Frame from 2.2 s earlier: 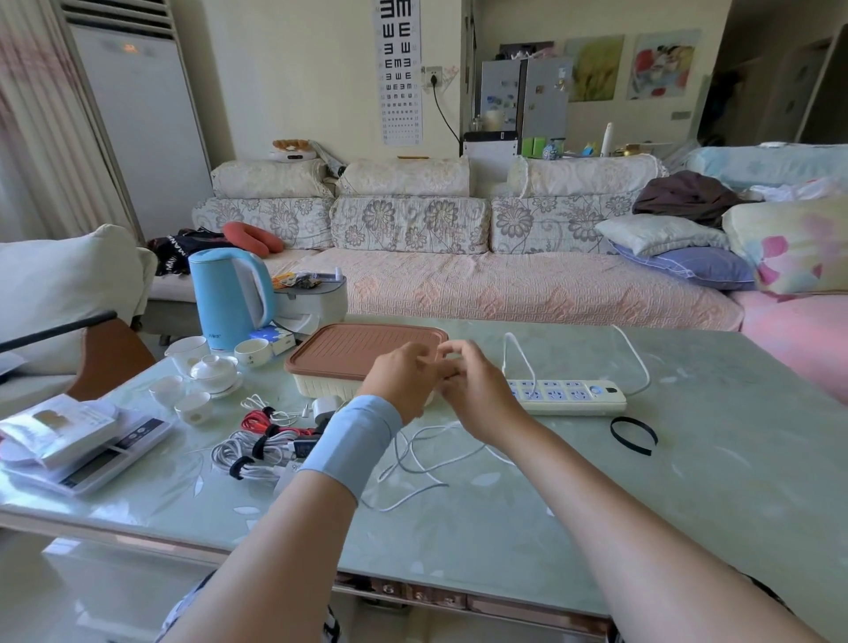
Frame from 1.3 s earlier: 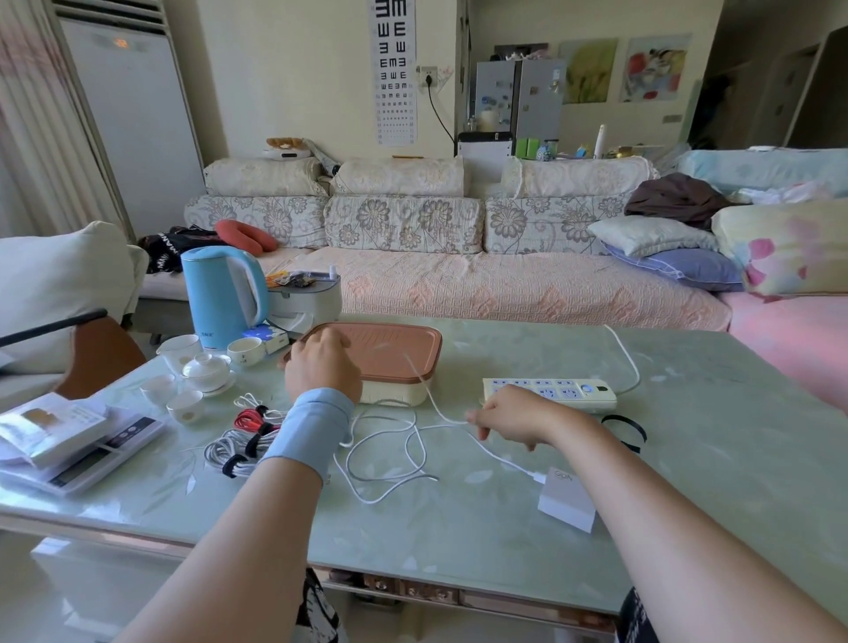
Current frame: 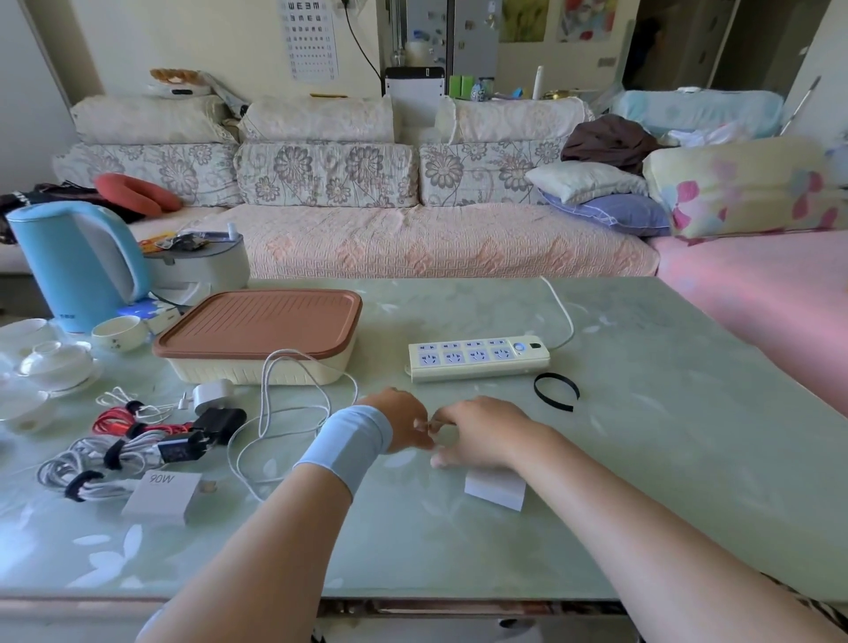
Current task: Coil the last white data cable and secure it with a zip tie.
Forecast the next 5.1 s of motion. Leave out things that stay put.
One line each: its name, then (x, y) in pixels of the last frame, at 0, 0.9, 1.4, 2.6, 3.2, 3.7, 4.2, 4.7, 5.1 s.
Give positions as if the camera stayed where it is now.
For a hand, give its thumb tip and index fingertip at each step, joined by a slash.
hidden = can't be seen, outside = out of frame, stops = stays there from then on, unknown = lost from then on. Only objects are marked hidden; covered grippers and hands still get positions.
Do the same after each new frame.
white data cable with charger plug: (298, 404) (450, 373) (447, 407) (447, 437) (501, 382) (496, 366) (458, 385) (455, 387) (447, 402)
left hand: (437, 438)/(420, 431) (448, 374)/(427, 399) (422, 309)/(417, 330) (393, 316)/(396, 332) (418, 318)/(426, 326) (466, 373)/(472, 387) (403, 335)/(398, 334) (416, 351)/(396, 359) (380, 341)/(369, 344)
right hand: (431, 455)/(430, 430) (522, 372)/(522, 381) (453, 369)/(440, 394) (445, 478)/(453, 479) (476, 377)/(465, 387) (480, 341)/(469, 356) (451, 419)/(458, 414) (435, 412)/(457, 422) (435, 426)/(437, 450)

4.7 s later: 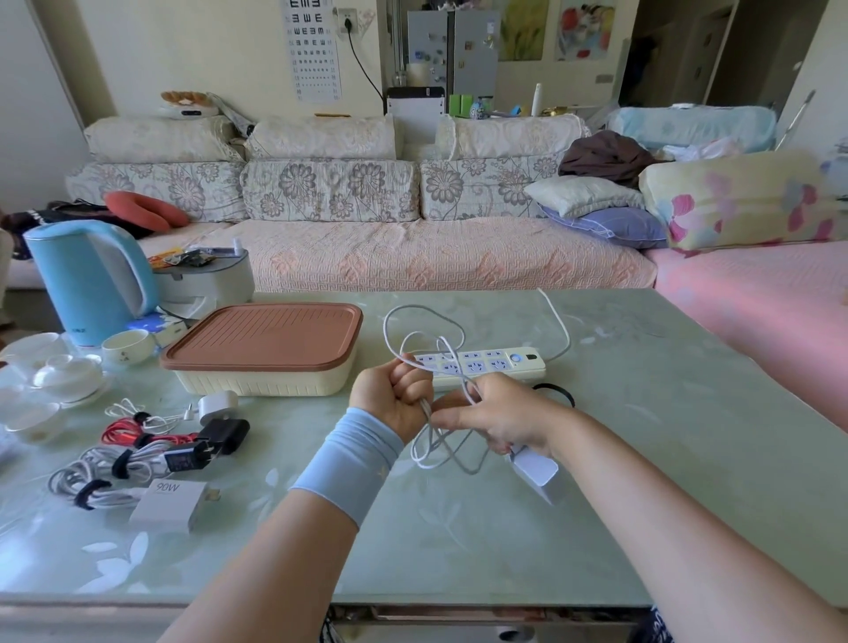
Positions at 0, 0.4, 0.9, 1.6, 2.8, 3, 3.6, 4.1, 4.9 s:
white data cable with charger plug: (450, 398) (443, 412) (472, 390) (474, 392) (463, 400) (463, 392) (466, 385) (450, 395) (459, 400)
left hand: (413, 362)/(394, 370) (379, 353)/(368, 356) (441, 360)/(464, 380) (454, 391)/(471, 391) (427, 347)/(438, 351) (444, 349)/(453, 352) (409, 338)/(426, 349) (356, 339)/(359, 348) (422, 338)/(420, 359)
right hand: (431, 421)/(452, 431) (431, 435)/(433, 458) (473, 365)/(459, 368) (479, 355)/(470, 363) (444, 363)/(471, 388) (427, 407)/(433, 400) (451, 398)/(459, 405) (472, 434)/(482, 424) (450, 408)/(469, 389)

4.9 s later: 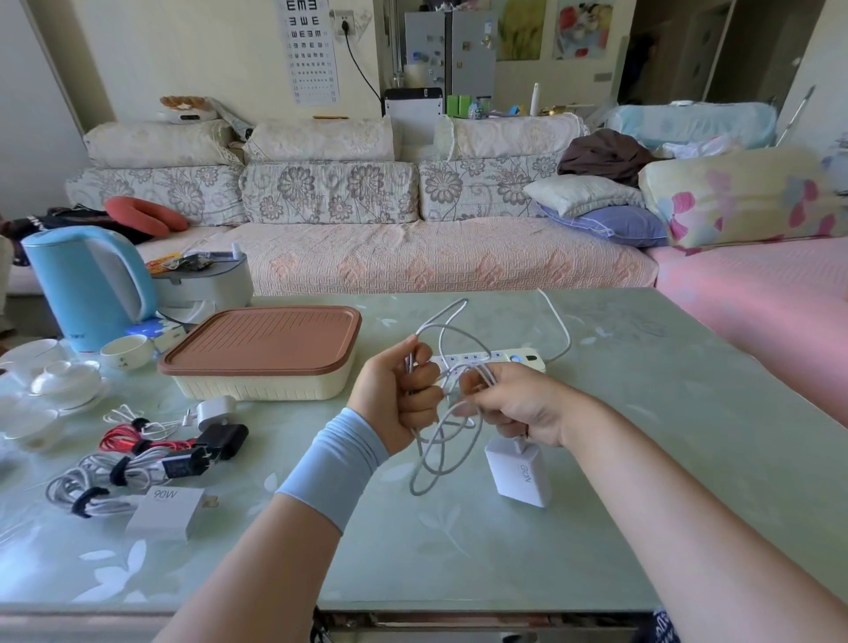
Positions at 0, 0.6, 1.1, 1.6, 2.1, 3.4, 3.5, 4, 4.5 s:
white data cable with charger plug: (457, 404) (447, 418) (456, 412) (484, 379) (477, 381) (456, 386) (456, 385) (453, 386) (439, 413)
left hand: (419, 341)/(417, 363) (390, 332)/(390, 359) (447, 350)/(443, 337) (471, 402)/(443, 392) (416, 442)/(424, 409) (397, 335)/(413, 347) (386, 334)/(400, 346) (383, 358)/(372, 397) (409, 356)/(436, 365)
right hand: (449, 412)/(468, 393) (416, 429)/(449, 419) (436, 394)/(450, 401) (483, 351)/(489, 375) (471, 355)/(471, 367) (447, 416)/(453, 425) (449, 410)/(453, 424) (459, 377)/(455, 406) (440, 384)/(446, 406)

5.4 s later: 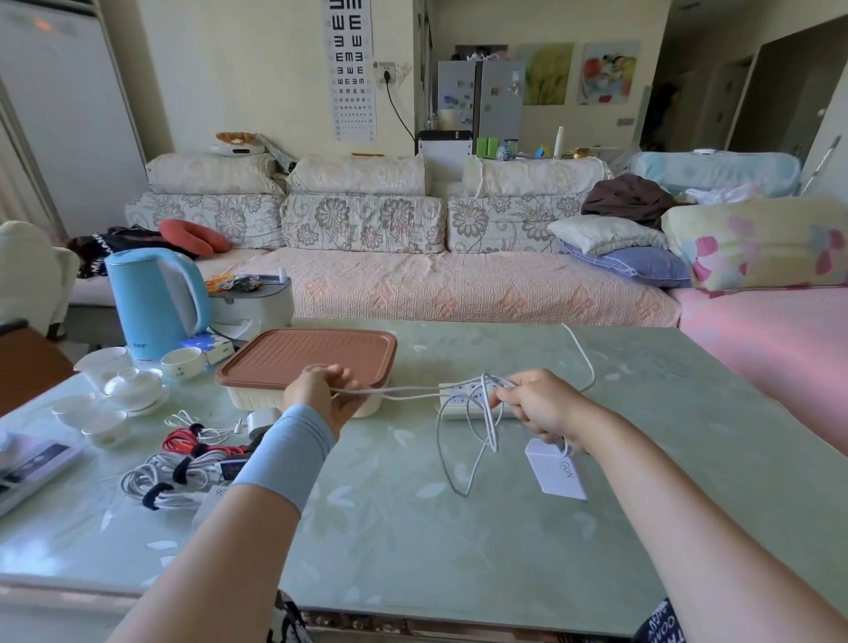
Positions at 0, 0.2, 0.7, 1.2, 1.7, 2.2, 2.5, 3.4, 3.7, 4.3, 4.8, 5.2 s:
white data cable with charger plug: (484, 408) (472, 418) (467, 413) (472, 420) (471, 406) (456, 421) (461, 410) (481, 391) (485, 363) (471, 422) (468, 436) (466, 420)
left hand: (328, 371)/(340, 364) (338, 400)/(322, 350) (434, 421)/(452, 407) (457, 431)/(465, 426) (354, 427)/(353, 438) (451, 408)/(467, 393) (446, 413)/(445, 425) (422, 374)/(436, 361) (366, 385)/(382, 379) (436, 447)/(432, 363) (466, 390)/(471, 385) (446, 397)/(453, 413)
right hand: (502, 392)/(492, 406) (491, 392)/(479, 409) (482, 379)/(478, 391) (489, 370)/(488, 383) (494, 373)/(491, 387) (471, 384)/(471, 407) (489, 366)/(485, 385) (521, 338)/(513, 353) (546, 327)/(536, 339) (485, 360)/(474, 380) (462, 366)/(458, 391) (489, 370)/(495, 383)

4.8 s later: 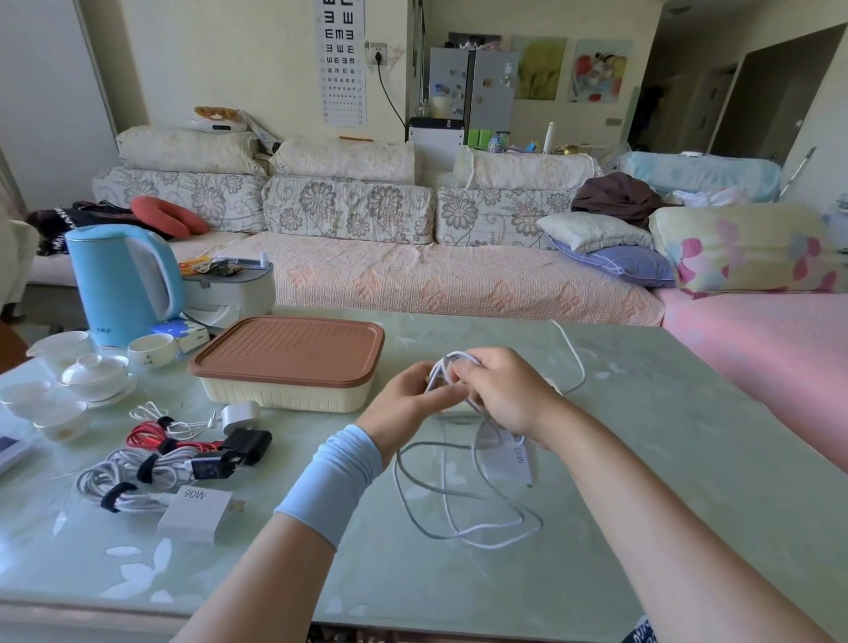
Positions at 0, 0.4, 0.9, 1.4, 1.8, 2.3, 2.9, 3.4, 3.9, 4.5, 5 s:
white data cable with charger plug: (464, 437) (461, 420) (465, 433) (470, 435) (475, 441) (462, 445) (465, 428) (452, 400) (439, 422) (424, 423) (448, 416)
left hand: (463, 389)/(467, 383) (439, 394)/(447, 412) (439, 370)/(452, 376) (433, 371)/(443, 380) (410, 324)/(424, 363) (412, 318)/(415, 378) (418, 358)/(430, 382) (409, 368)/(393, 368) (383, 369)/(363, 357) (372, 366)/(348, 357) (397, 366)/(398, 361)
right hand: (458, 362)/(455, 389) (486, 368)/(494, 382) (435, 416)/(451, 420) (448, 441)/(458, 431) (420, 420)/(419, 454) (419, 483)/(434, 492) (413, 423)/(426, 442) (450, 390)/(446, 417) (405, 468)/(416, 482) (393, 464)/(401, 467) (422, 403)/(438, 432)

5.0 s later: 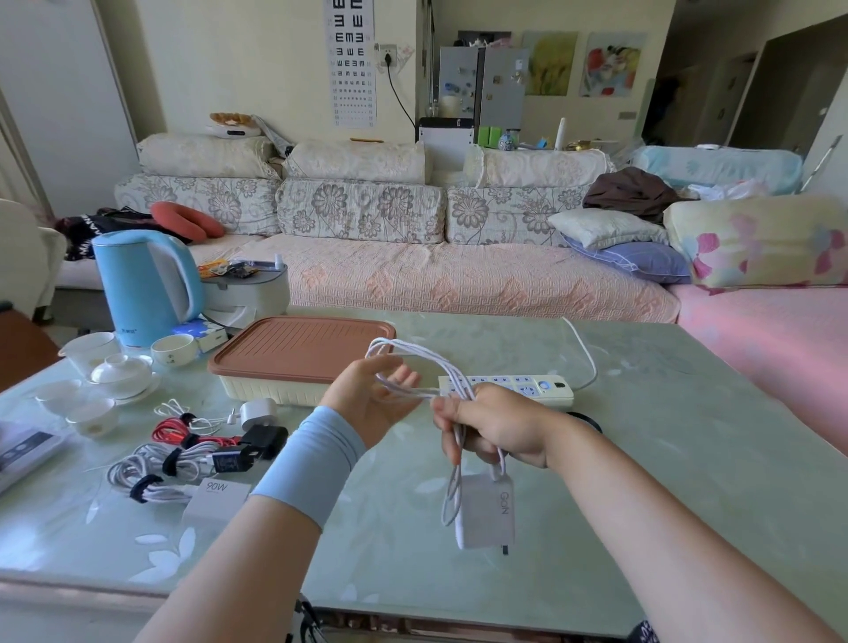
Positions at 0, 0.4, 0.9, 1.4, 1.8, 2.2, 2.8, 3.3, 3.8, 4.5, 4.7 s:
white data cable with charger plug: (457, 411) (459, 407) (438, 423) (452, 402) (453, 429) (466, 416) (467, 400) (456, 412) (463, 385) (468, 385) (463, 396)
left hand: (407, 363)/(408, 358) (413, 358)/(420, 370) (377, 357)/(353, 359) (411, 381)/(365, 368) (458, 448)/(447, 345) (475, 434)/(459, 435) (475, 398)/(451, 422) (445, 442)/(426, 449) (443, 368)/(417, 392) (463, 380)/(455, 392) (440, 381)/(422, 385)
right hand: (431, 399)/(447, 426) (432, 392)/(440, 427) (424, 483)/(442, 481) (443, 428)/(433, 441) (446, 454)/(455, 466) (473, 426)/(485, 432) (473, 417)/(440, 369) (470, 423)/(472, 434) (456, 409)/(474, 431) (457, 403)/(469, 425) (472, 425)/(456, 428)

